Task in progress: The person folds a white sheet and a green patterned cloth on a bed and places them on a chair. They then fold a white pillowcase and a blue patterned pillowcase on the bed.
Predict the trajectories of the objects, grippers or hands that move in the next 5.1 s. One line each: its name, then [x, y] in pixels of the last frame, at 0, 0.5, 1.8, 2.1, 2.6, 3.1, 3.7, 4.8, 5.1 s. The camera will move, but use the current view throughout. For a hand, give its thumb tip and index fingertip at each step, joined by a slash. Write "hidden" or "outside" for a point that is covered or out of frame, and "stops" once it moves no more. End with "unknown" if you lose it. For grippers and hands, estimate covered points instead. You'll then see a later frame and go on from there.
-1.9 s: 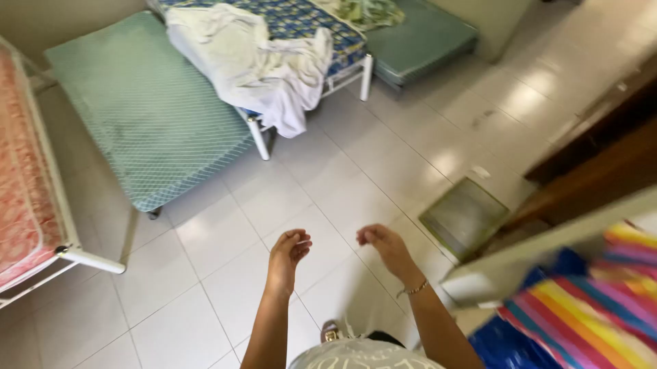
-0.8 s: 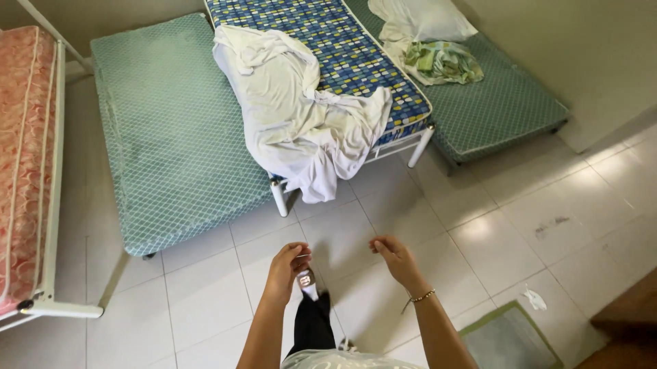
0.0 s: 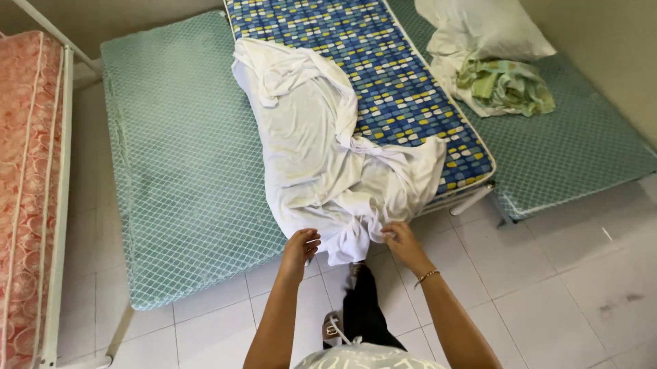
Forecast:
white sheet: [323, 154] [323, 154] [332, 140] [345, 159] [305, 178] [278, 148] [256, 192] outside outside
left hand: [308, 232]/[315, 231] [318, 191]/[323, 191] [348, 162]/[300, 145] [333, 129]/[333, 120] [264, 132]/[268, 124] [164, 232]/[142, 229] [263, 206]/[252, 201] outside outside
right hand: [383, 236]/[383, 231] [358, 199]/[357, 200] [365, 121]/[363, 133] [369, 133]/[365, 130] [321, 127]/[311, 121] [297, 92]/[274, 91] [280, 144]/[264, 135] outside outside

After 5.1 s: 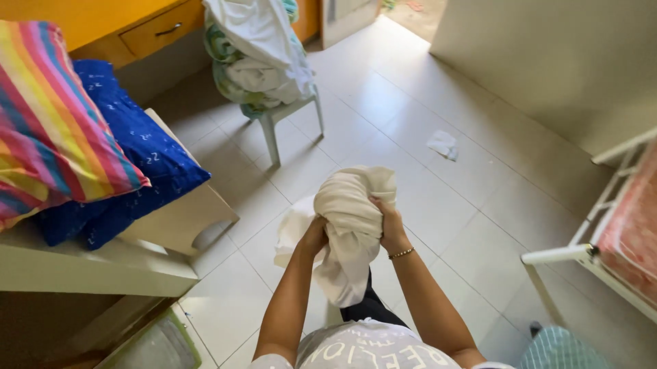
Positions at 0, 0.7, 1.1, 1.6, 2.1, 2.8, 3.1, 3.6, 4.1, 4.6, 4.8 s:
white sheet: [345, 220] [325, 127] [288, 71] outside [237, 21] [241, 33] [241, 33] [241, 33] hidden hidden hidden
left hand: [323, 213]/[332, 202] [276, 138]/[301, 138] [261, 47]/[261, 50] outside [262, 39]/[240, 26] [233, 29]/[229, 29] [226, 92]/[223, 93] [300, 265]/[295, 268] [365, 334]/[360, 337] outside outside
right hand: [375, 199]/[365, 196] [336, 92]/[331, 94] [312, 49]/[310, 51] outside [267, 32]/[259, 22] [247, 10]/[241, 10] [238, 71]/[229, 74] [291, 218]/[289, 230] [340, 314]/[346, 320] outside outside

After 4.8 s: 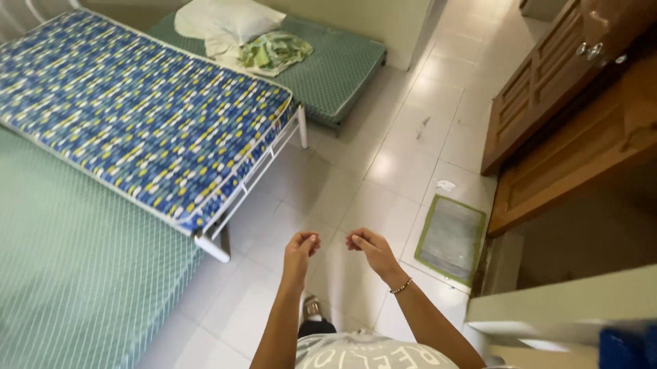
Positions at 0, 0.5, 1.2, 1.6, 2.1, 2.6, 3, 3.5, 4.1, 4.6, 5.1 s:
left hand: [313, 236]/[317, 235] [309, 157]/[313, 158] [332, 45]/[335, 48] [316, 30]/[318, 32] outside outside outside outside outside [238, 8]/[237, 11] [237, 12]/[237, 14]
right hand: [355, 236]/[349, 239] [350, 158]/[344, 159] [363, 42]/[358, 45] [349, 17]/[345, 21] outside outside outside outside outside [267, 15]/[266, 8] [274, 10]/[274, 13]

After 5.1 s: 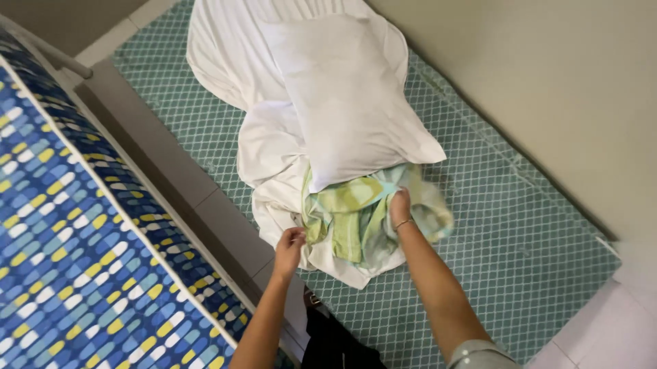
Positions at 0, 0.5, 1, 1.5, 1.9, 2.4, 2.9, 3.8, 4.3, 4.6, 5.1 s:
green patterned cloth: [372, 213] [356, 223] [365, 188] [443, 173] [419, 166] [420, 187] [397, 283] [431, 356] outside [408, 322] [402, 318]
white fitted sheet: [269, 128] [269, 128] [269, 128] [269, 128] [307, 171] [306, 162] [311, 120] [342, 119] [367, 123] [359, 138] [361, 161]
left hand: [302, 236]/[301, 231] [369, 215]/[356, 183] [354, 211]/[367, 202] [307, 229]/[309, 225] [319, 237]/[294, 229] [335, 221]/[327, 210] [431, 262]/[439, 228] [385, 219]/[367, 181] [447, 222]/[437, 202] [435, 281]/[436, 263] [464, 323]/[460, 315]
right hand: [387, 189]/[385, 185] [493, 225]/[460, 199] [432, 240]/[447, 188] [456, 189]/[475, 173] [414, 207]/[419, 190] [418, 255]/[412, 238] [401, 274]/[409, 223] outside outside [439, 318]/[457, 271] [464, 275]/[479, 244]

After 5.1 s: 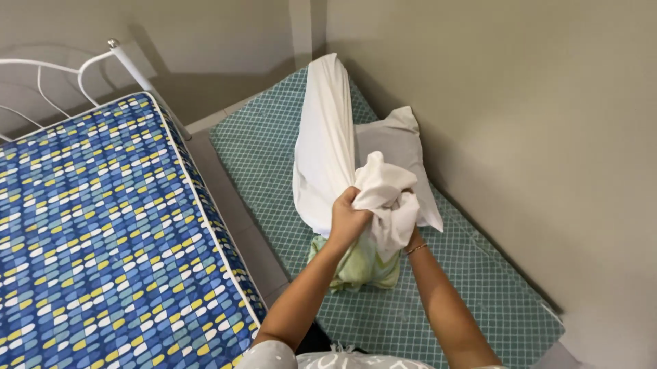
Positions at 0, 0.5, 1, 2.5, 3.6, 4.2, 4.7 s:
green patterned cloth: [354, 264] [327, 258] [387, 254] hidden hidden hidden hidden
white fitted sheet: [349, 179] [353, 195] [370, 199] outside hidden outside hidden
left hand: [369, 205]/[367, 201] [357, 201]/[356, 184] [383, 182]/[377, 170] outside outside outside unknown
right hand: [381, 202]/[389, 184] [410, 199]/[403, 184] [417, 212]/[428, 196] unknown

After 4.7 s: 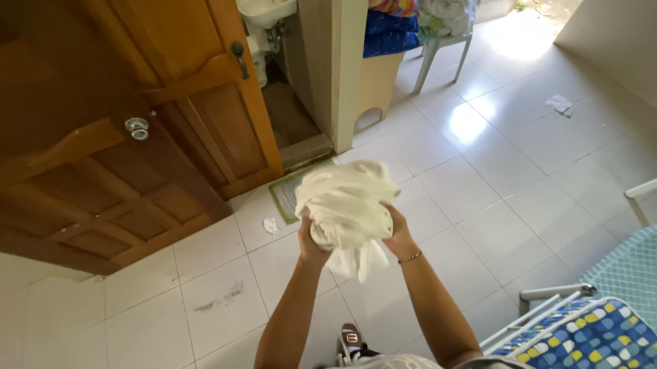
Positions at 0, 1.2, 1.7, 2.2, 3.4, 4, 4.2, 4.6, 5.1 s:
white fitted sheet: [347, 207] [398, 132] [427, 84] [450, 51] outside outside outside outside outside
left hand: [309, 209]/[326, 198] [373, 118]/[391, 116] [406, 75]/[420, 78] [427, 38]/[435, 47] outside outside outside outside outside
right hand: [387, 205]/[375, 201] [402, 145]/[418, 133] [445, 90]/[438, 87] [463, 47]/[457, 50] outside outside outside outside outside

